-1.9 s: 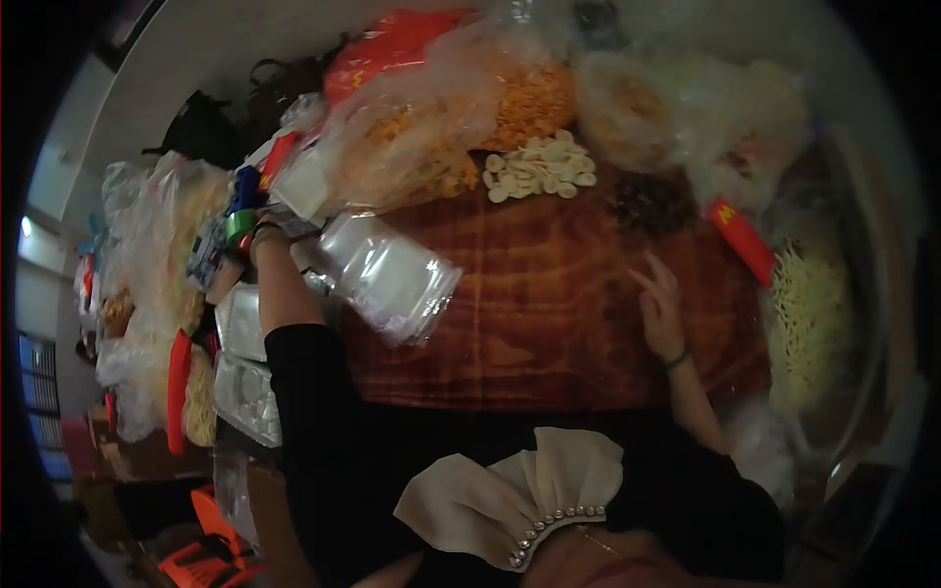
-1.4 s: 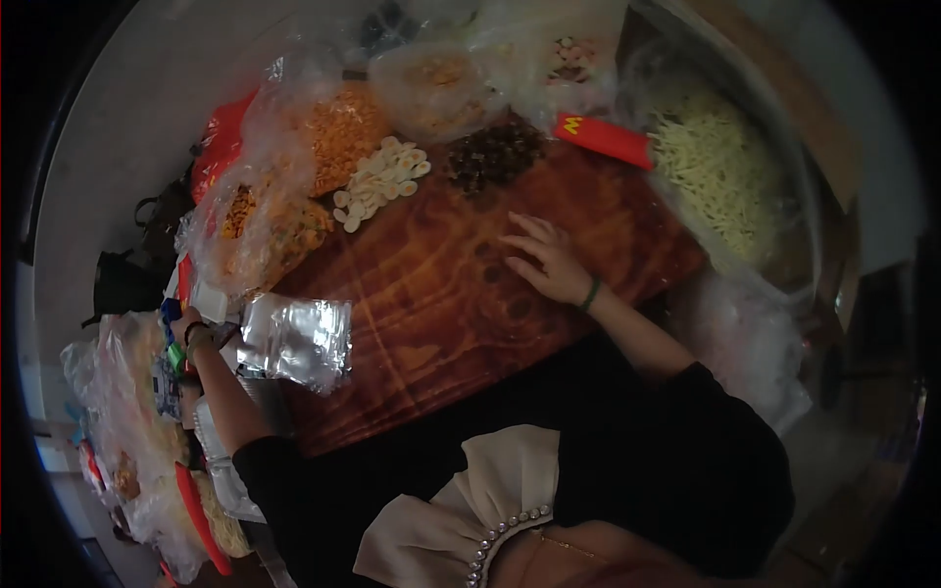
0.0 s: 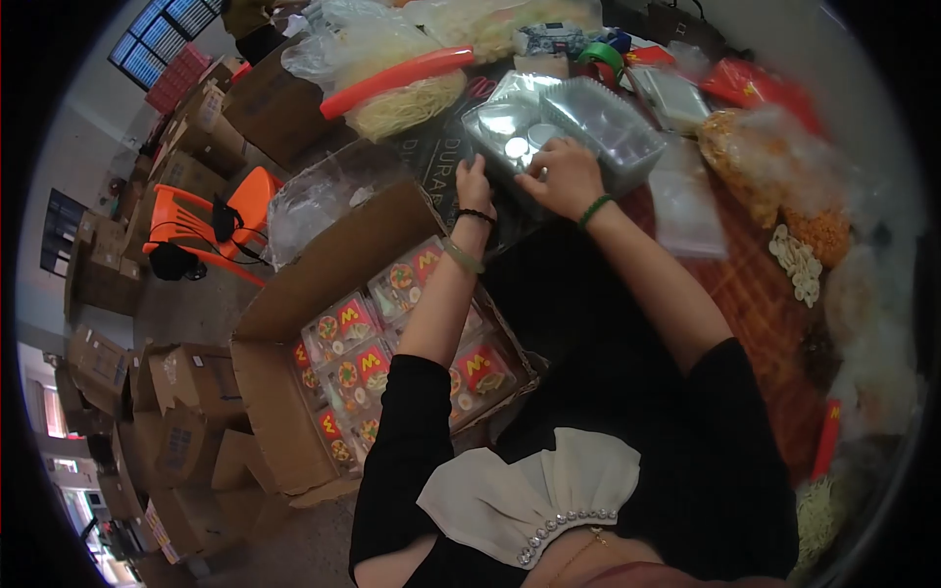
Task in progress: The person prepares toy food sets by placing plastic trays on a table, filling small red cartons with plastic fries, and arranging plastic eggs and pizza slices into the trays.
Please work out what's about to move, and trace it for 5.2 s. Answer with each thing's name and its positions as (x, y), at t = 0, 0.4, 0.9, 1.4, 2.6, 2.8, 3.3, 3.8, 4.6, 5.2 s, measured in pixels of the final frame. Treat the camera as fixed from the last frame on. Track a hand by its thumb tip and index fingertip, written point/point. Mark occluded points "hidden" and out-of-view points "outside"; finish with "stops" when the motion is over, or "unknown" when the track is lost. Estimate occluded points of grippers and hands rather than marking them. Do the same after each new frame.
clear plastic tray: hidden hidden hidden (510, 119) (805, 304) (825, 373) (821, 382) (770, 301) (755, 271) hidden
clear plastic tray: hidden hidden hidden (523, 116) (784, 280) (811, 342) (807, 347) (752, 291) (676, 233) (767, 308)
clear plastic tray: hidden hidden hidden (517, 122) (792, 288) (817, 355) (813, 362) (760, 295) (681, 235) (771, 310)
clear plastic tray: hidden hidden hidden (517, 126) (791, 288) (816, 355) (813, 361) (758, 294) (680, 235) (769, 310)
left hand: (475, 154)/(471, 152) (504, 162)/(489, 152) (514, 167)/(470, 153) (509, 148)/(455, 145) (771, 281)/(778, 297) (820, 360)/(813, 338) (811, 363)/(808, 342) (764, 323)/(753, 266) (672, 211)/(690, 221) (781, 332)/(765, 282)
right hand: (521, 180)/(536, 177) (520, 164)/(533, 164) (520, 164)/(530, 160) (546, 94)/(559, 99) (798, 343)/(799, 337) (805, 379)/(798, 372) (805, 401)/(799, 386) (779, 333)/(775, 329) (753, 287)/(757, 267) (778, 351)/(770, 343)

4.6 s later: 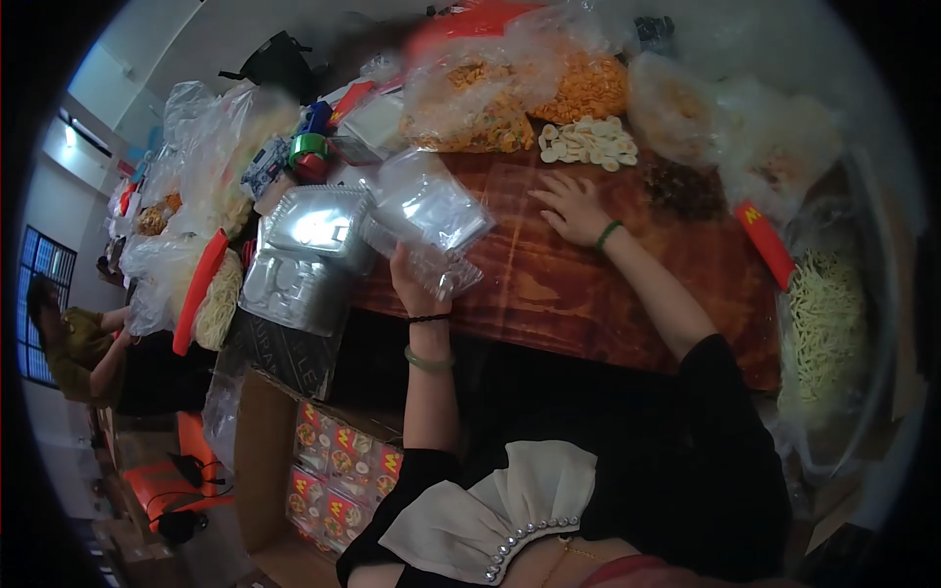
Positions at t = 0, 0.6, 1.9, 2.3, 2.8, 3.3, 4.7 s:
clear plastic tray: (532, 201) hidden (565, 210) stops
clear plastic tray: (422, 253) (543, 239) (689, 259) (694, 255) (657, 262) stops
clear plastic tray: (421, 254) (549, 234) (555, 260) (563, 255) (595, 250) (534, 261) (654, 304)
clear plastic tray: (419, 256) (552, 232) (545, 260) (551, 255) (582, 248) (530, 256) (556, 265)
left hand: (393, 248)/(420, 234) (572, 246)/(529, 212) (574, 280)/(579, 251) (577, 269)/(591, 243) (611, 268)/(606, 238) (566, 296)/(516, 244) (600, 324)/(551, 244)
right hand: (545, 214)/(536, 193) (585, 265)/(571, 266) (720, 239)/(715, 247) (695, 294)/(692, 267) (629, 290)/(623, 279) (584, 286)/(579, 283) (707, 283)/(697, 290)

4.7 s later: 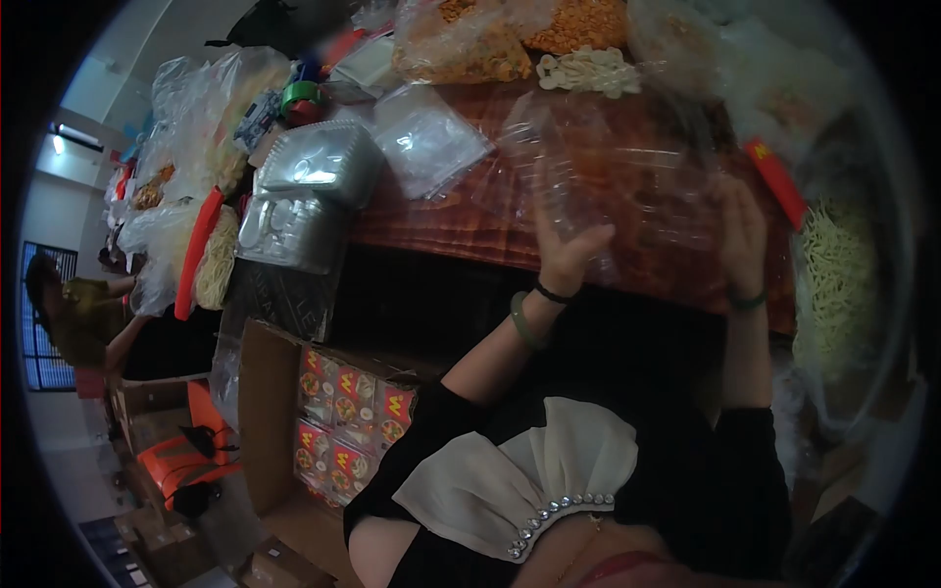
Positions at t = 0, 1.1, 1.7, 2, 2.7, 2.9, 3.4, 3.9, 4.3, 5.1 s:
clear plastic tray: (568, 138) (568, 138) (568, 138) (568, 138) (550, 143) (544, 135) (565, 120) stops
clear plastic tray: (665, 218) hidden (681, 270) stops
clear plastic tray: (559, 184) hidden (533, 206) (532, 203) (531, 196) (557, 193) stops
red fry carton with yellow W: hidden hidden hidden hidden hidden hidden (798, 202) (801, 203) (826, 215) (823, 235)
left hand: (607, 229)/(551, 151) (248, 158)/(243, 151) (271, 222)/(252, 216) (266, 200)/(247, 189) (449, 164)/(451, 144) (475, 159)/(477, 133) (701, 200)/(716, 171) (790, 221)/(812, 188) (803, 221)/(819, 185) (824, 239)/(824, 231)
right hand: (720, 195)/(710, 203) (421, 174)/(388, 139) (297, 259)/(278, 224) (382, 199)/(369, 165) (557, 170)/(550, 158) (592, 161)/(589, 141) (788, 209)/(799, 203) (802, 221)/(801, 218) (832, 241)/(832, 242) (841, 277)/(852, 269)

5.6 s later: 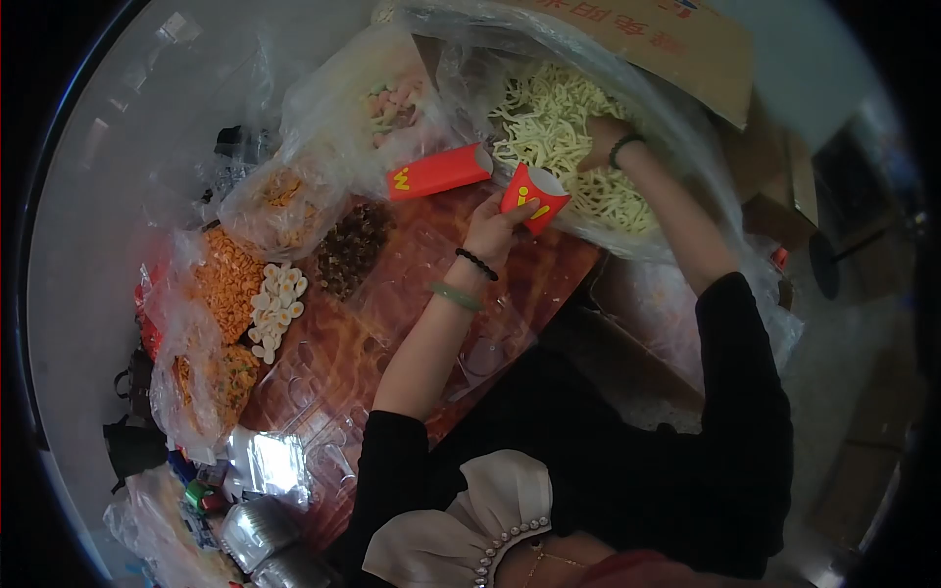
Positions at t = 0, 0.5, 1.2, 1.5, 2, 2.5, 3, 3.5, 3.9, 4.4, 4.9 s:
red fry carton with yellow W: (534, 198) (546, 196) (560, 184) (558, 170) (553, 161) (540, 159) (546, 168) (405, 260) (381, 322) (391, 307) (391, 307)
bunch of pale plastic fries: hidden hidden (592, 125) (570, 147) (560, 139) (539, 138) (545, 146) (396, 233) (378, 304) hidden hidden
left hand: (534, 202)/(530, 193) (546, 197)/(544, 189) (563, 184)/(556, 173) (566, 173)/(556, 160) (562, 169)/(547, 151) (548, 166)/(536, 146) (550, 175)/(542, 153) (436, 280)/(374, 242) (409, 331)/(348, 290) (420, 259)/(376, 216) (479, 187)/(457, 139)
right hand: (585, 168)/(590, 133) (580, 158)/(585, 135) (583, 140)/(589, 125) (576, 165)/(571, 144) (565, 148)/(557, 136) (549, 148)/(543, 148) (559, 154)/(553, 145) (415, 244)/(414, 237) (386, 309)/(383, 301) (487, 174)/(496, 168) (502, 159)/(508, 155)

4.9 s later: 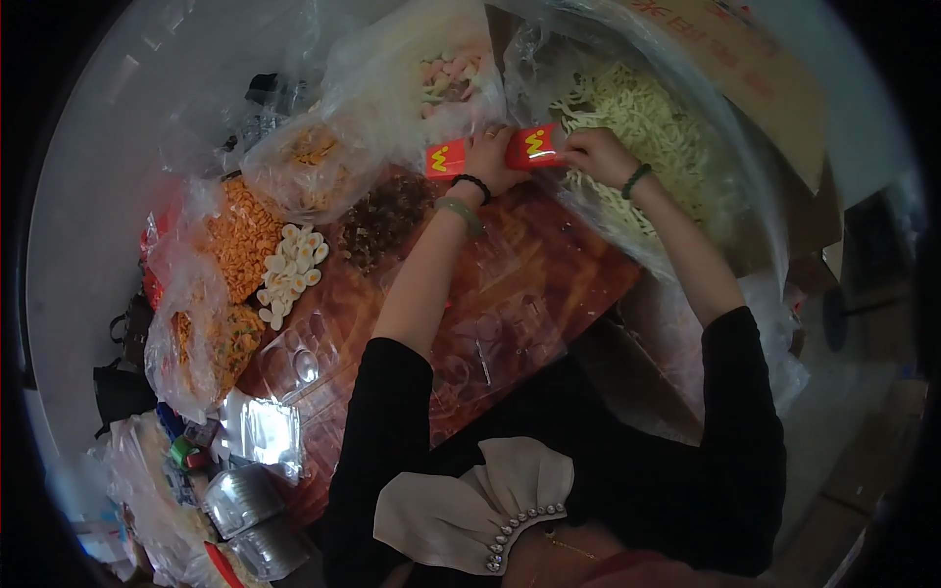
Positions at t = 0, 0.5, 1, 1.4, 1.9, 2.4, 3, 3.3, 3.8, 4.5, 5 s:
red fry carton with yellow W: (535, 147) (545, 145) (573, 189) (588, 210) (620, 210) (617, 185) (612, 170) (606, 169) (608, 175) (604, 180) (612, 194)
bunch of pale plastic fries: hidden hidden hidden hidden (661, 137) (623, 164) (619, 150) (613, 151) (615, 157) (614, 162) (615, 174)
left hand: (530, 180)/(516, 125) (557, 153)/(548, 135) (581, 195)/(573, 177) (598, 215)/(589, 200) (628, 215)/(619, 201) (624, 188)/(609, 171) (622, 177)/(609, 155) (617, 174)/(603, 153) (616, 182)/(605, 161) (613, 183)/(601, 160) (616, 197)/(606, 174)
right hand: (562, 157)/(569, 154) (609, 146)/(611, 135) (646, 167)/(650, 141) (643, 181)/(655, 158) (650, 161)/(656, 141) (634, 177)/(625, 159) (631, 164)/(627, 150) (625, 164)/(620, 151) (622, 161)/(623, 154) (628, 168)/(623, 158) (627, 178)/(614, 171)

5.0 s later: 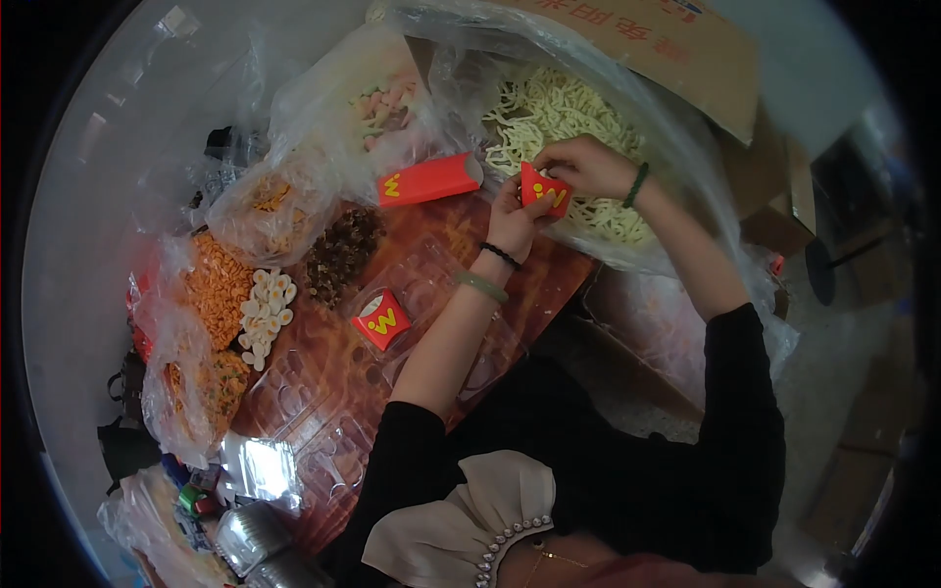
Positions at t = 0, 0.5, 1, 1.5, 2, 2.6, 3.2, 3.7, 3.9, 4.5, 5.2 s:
red fry carton with yellow W: (545, 193) (488, 222) (416, 383) (425, 369) (443, 370) stops
red fry carton with yellow W: hidden hidden hidden hidden (445, 185) (458, 167) (479, 160) (509, 197) (520, 205) (553, 180) (535, 171)
bunch of pale plastic fries: (547, 172) (484, 195) (442, 278) (409, 348) (422, 349) (422, 349) (422, 349) hidden hidden hidden hidden
bunch of pale plastic fries: hidden hidden hidden hidden hidden hidden hidden hidden (577, 141) (561, 141) (537, 151)
left hand: (550, 194)/(538, 174) (500, 232)/(482, 208) (455, 401)/(381, 364) (463, 388)/(387, 364) (441, 354)/(363, 321) (471, 195)/(451, 140) (481, 152)/(477, 143) (512, 189)/(506, 174) (526, 196)/(519, 179) (557, 177)/(550, 164) (541, 173)/(530, 152)
right hand: (555, 174)/(542, 170) (511, 219)/(504, 214) (423, 369)/(419, 365) (423, 358)/(425, 354) (449, 223)/(451, 211) (479, 180)/(482, 176) (539, 160)/(536, 135) (583, 176)/(581, 149) (581, 165)/(581, 145) (577, 145)/(572, 129) (548, 164)/(551, 156)

